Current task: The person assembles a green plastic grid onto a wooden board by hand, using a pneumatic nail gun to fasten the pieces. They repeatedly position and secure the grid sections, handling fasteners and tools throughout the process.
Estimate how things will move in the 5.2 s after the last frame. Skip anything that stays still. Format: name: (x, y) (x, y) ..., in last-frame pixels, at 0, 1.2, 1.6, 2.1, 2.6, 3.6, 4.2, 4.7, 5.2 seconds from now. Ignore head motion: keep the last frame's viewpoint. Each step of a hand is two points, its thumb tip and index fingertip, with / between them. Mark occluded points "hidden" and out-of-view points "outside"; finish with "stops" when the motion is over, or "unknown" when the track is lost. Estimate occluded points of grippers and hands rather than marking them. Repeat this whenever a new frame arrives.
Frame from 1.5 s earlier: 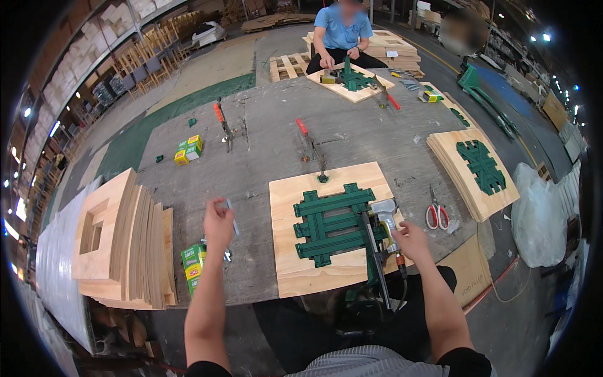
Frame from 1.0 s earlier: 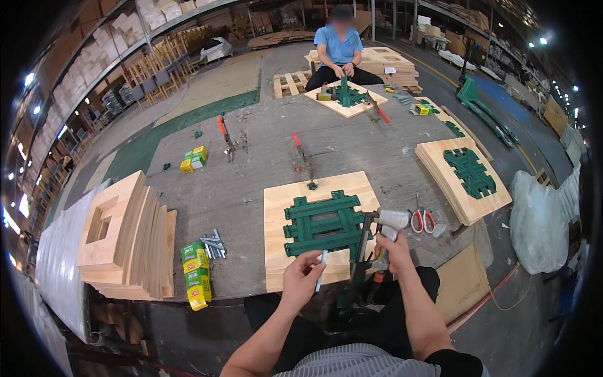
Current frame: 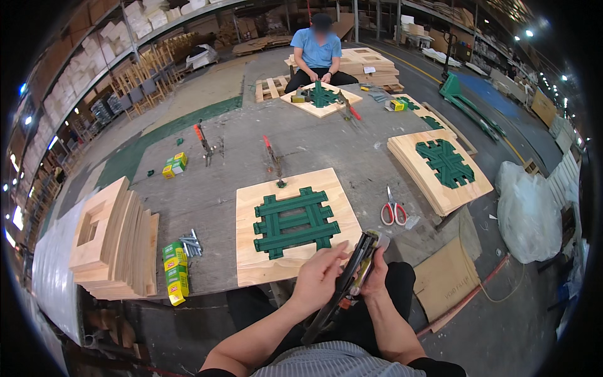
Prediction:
pneumatic staple gun: (359, 267) (378, 269) (429, 268) (414, 271) (366, 251) (341, 257) (338, 258) (335, 261) (362, 262)
green webbing strap: (318, 257) (318, 257) (324, 265) (331, 266) (335, 268) (339, 265) (338, 267) (336, 265) (318, 257)
left hand: (341, 263)/(345, 244) (377, 293)/(370, 270) (323, 284)/(313, 276) (334, 260)/(352, 272) (345, 281)/(346, 294) (349, 292)/(347, 284) (350, 297)/(352, 294) (347, 292)/(343, 299) (324, 264)/(331, 272)
right hand: (386, 245)/(357, 250) (398, 269)/(379, 262) (442, 267)/(427, 255) (428, 272)/(420, 249) (367, 251)/(367, 241) (334, 258)/(338, 258) (331, 260)/(335, 260) (328, 263)/(334, 260) (358, 257)/(360, 258)

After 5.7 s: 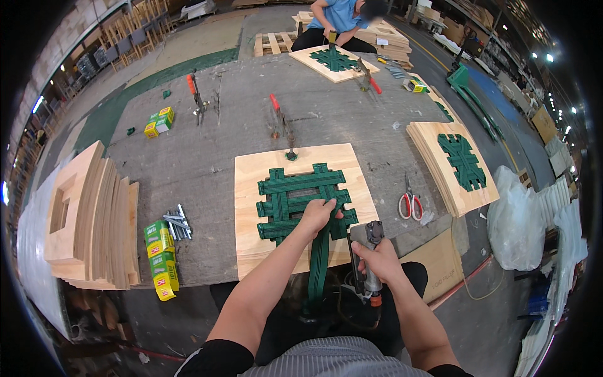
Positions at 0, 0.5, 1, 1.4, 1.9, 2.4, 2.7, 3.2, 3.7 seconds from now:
pneumatic staple gun: (367, 254) (363, 253) (353, 256) (375, 244) (376, 197) (380, 194) stops
red-handled scissors: (409, 200) (409, 200) (409, 200) (409, 200) (409, 200) (406, 199) (415, 202) (380, 241) (367, 238)
left hand: (336, 199)/(339, 209) (335, 200)/(338, 209) (335, 197)/(338, 208) (330, 202)/(329, 211) (339, 243)/(330, 245) (338, 241)/(328, 245) (330, 225)/(328, 231) (333, 208)/(337, 219) (328, 209)/(333, 222)
right hand: (353, 245)/(356, 247) (348, 248)/(353, 246) (341, 250)/(345, 250) (370, 228)/(370, 227) (371, 172)/(371, 184) (400, 197)/(411, 195) (410, 208)/(418, 193) (379, 252)/(382, 231) (369, 244)/(367, 230)

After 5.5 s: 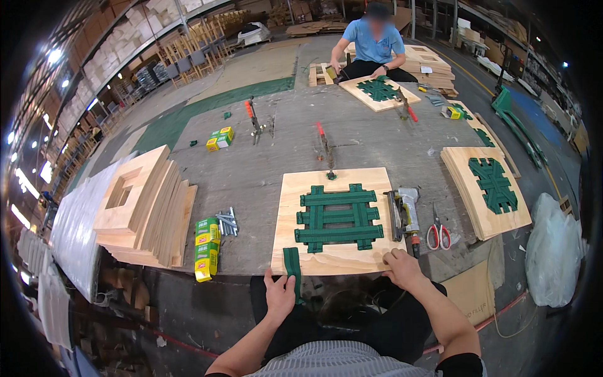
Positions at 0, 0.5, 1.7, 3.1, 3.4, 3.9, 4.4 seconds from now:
green webbing strap: (293, 271) (317, 278) (347, 244) (342, 238) (345, 240) (348, 242) (351, 242)
left hand: (293, 277)/(289, 277) (319, 285)/(321, 280) (342, 218)/(337, 214) (340, 188)/(336, 187) (335, 189)/(334, 191) (335, 195)/(335, 198) (342, 204)/(340, 198)
right hand: (384, 274)/(386, 260) (369, 281)/(373, 258) (354, 269)/(361, 255) (338, 250)/(347, 241) (346, 257)/(349, 249) (344, 199)/(344, 193) (349, 201)/(349, 198)

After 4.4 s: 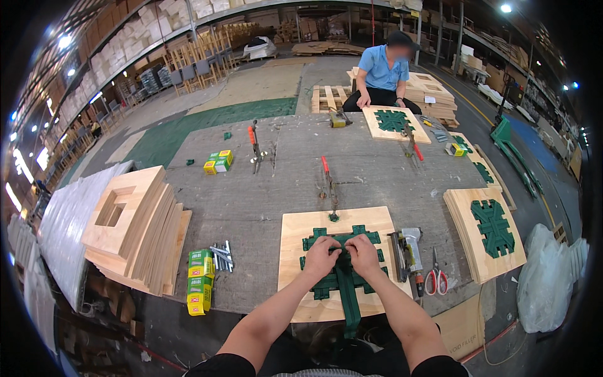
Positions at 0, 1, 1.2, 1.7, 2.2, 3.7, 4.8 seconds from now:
pneumatic staple gun: (408, 254) (408, 254) (408, 254) (408, 254) (408, 254) (352, 236) (344, 238)
left hand: (340, 250)/(338, 244) (337, 246)/(334, 231) (340, 246)/(337, 231) (339, 246)/(336, 231) (339, 243)/(337, 230) (340, 242)/(337, 228) (335, 242)/(333, 235)
right hand: (348, 246)/(348, 244) (337, 224)/(338, 223) (348, 214)/(351, 213) (339, 228)/(342, 226) (386, 215)/(387, 216) (343, 228)/(346, 225) (335, 229)/(339, 228)

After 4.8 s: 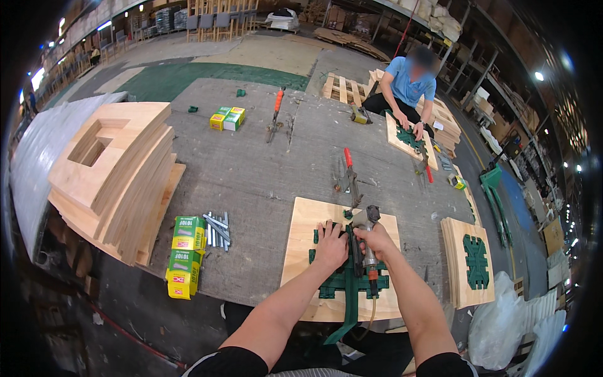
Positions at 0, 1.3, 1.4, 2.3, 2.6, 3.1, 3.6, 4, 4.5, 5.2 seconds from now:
pneumatic staple gun: (367, 241) (396, 251) (402, 253) stops
green webbing strap: (351, 290) (350, 290) (349, 291) (342, 306) (344, 310) (346, 307) (346, 307) (345, 313) (345, 316) (345, 320)
left hand: (348, 241)/(345, 233) (346, 241)/(345, 235) (346, 242)/(345, 235) (333, 331)/(326, 322) (350, 322)/(349, 327) (336, 345)/(325, 348) (336, 316)/(360, 295) (333, 319)/(358, 300) (331, 315)/(357, 304) (330, 317)/(356, 307)
right hand: (354, 229)/(356, 229) (394, 234)/(391, 239) (401, 236)/(395, 241) (404, 301)/(404, 295) (375, 303)/(366, 301) (348, 293)/(337, 298) (344, 310)/(336, 317) (342, 322)/(333, 329) unknown

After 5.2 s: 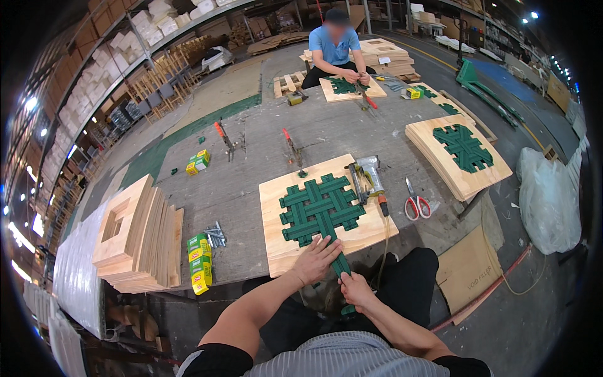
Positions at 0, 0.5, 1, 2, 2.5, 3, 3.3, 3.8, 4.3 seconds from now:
pneumatic staple gun: (367, 179) (367, 179) (367, 179) (367, 179) (376, 181) (377, 191) (357, 240) (352, 247) (347, 250)
green webbing strap: (338, 260) (340, 260) (337, 251) (336, 246) (343, 245) (342, 243) (343, 242) stops
left hand: (328, 264)/(343, 244) (328, 264)/(343, 245) (329, 271)/(344, 252) (345, 264)/(343, 256) stops
right hand: (342, 272)/(339, 283) (343, 276)/(340, 287) (343, 274)/(343, 286) (341, 274)/(343, 273) (382, 178)/(389, 175) (369, 185)/(374, 183) (347, 241)/(351, 239) (342, 249)/(347, 247) (337, 253)/(342, 252)

